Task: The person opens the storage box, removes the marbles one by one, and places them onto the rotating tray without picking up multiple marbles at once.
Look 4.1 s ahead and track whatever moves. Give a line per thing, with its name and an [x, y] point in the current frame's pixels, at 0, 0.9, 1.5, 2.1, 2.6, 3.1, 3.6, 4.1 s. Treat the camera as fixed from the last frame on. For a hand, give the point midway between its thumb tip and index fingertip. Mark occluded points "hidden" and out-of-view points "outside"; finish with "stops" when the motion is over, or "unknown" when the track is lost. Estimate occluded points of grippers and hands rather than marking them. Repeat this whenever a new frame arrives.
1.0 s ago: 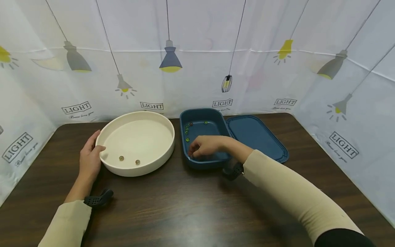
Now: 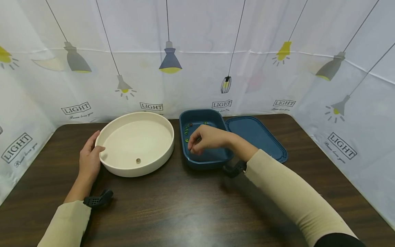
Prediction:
pale green glass marble: [191, 150] [157, 130] [149, 138] [148, 141] stops
right hand: [196, 150] [164, 131] [155, 137] [155, 141] [154, 133] [188, 128] [193, 132] [191, 134]

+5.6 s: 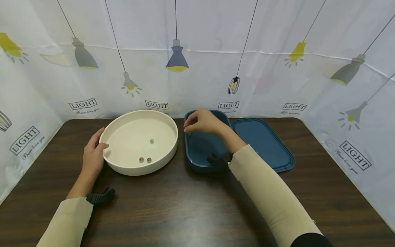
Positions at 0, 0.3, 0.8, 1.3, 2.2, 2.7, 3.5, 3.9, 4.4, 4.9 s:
yellow-green glass marble: [185, 130] [164, 127] [146, 137] [146, 144] [147, 148] [147, 163] stops
right hand: [189, 130] [171, 129] [153, 138] [152, 143] [152, 147] [152, 142] [194, 118] [197, 125] [197, 132] [195, 134]

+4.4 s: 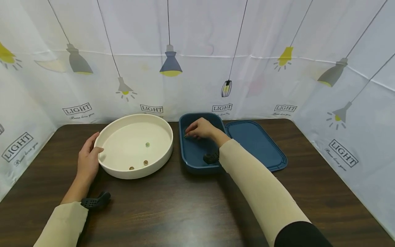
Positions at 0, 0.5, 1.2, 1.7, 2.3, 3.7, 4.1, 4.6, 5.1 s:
green glass marble: [186, 137] [186, 138] [177, 124] [158, 117] [145, 134] [144, 148] [143, 148] [106, 159] [106, 159]
right hand: [191, 134] [190, 136] [182, 124] [163, 117] [151, 135] [149, 148] [149, 148] [148, 145] [177, 124]

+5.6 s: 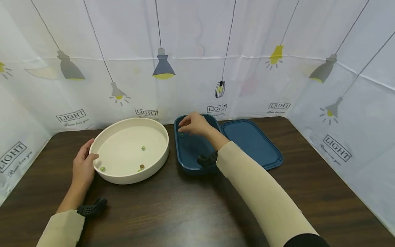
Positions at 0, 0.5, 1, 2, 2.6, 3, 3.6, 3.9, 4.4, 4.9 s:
green glass marble: [182, 134] [182, 134] [182, 135] [179, 129] [154, 128] [152, 130] [151, 142] [151, 142] [152, 143] [129, 166]
right hand: [184, 128] [187, 132] [186, 135] [185, 129] [161, 128] [159, 131] [155, 143] stops

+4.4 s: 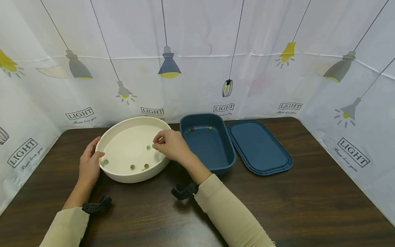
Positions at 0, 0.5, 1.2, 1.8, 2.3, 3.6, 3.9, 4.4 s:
green glass marble: [154, 144] [128, 168] stops
green glass marble: [188, 130] [188, 130] hidden hidden [188, 132] [170, 119] [158, 124] [153, 134]
right hand: [159, 144] [159, 144] [182, 129] [192, 129] [192, 132] [176, 120] [164, 123] [159, 134]

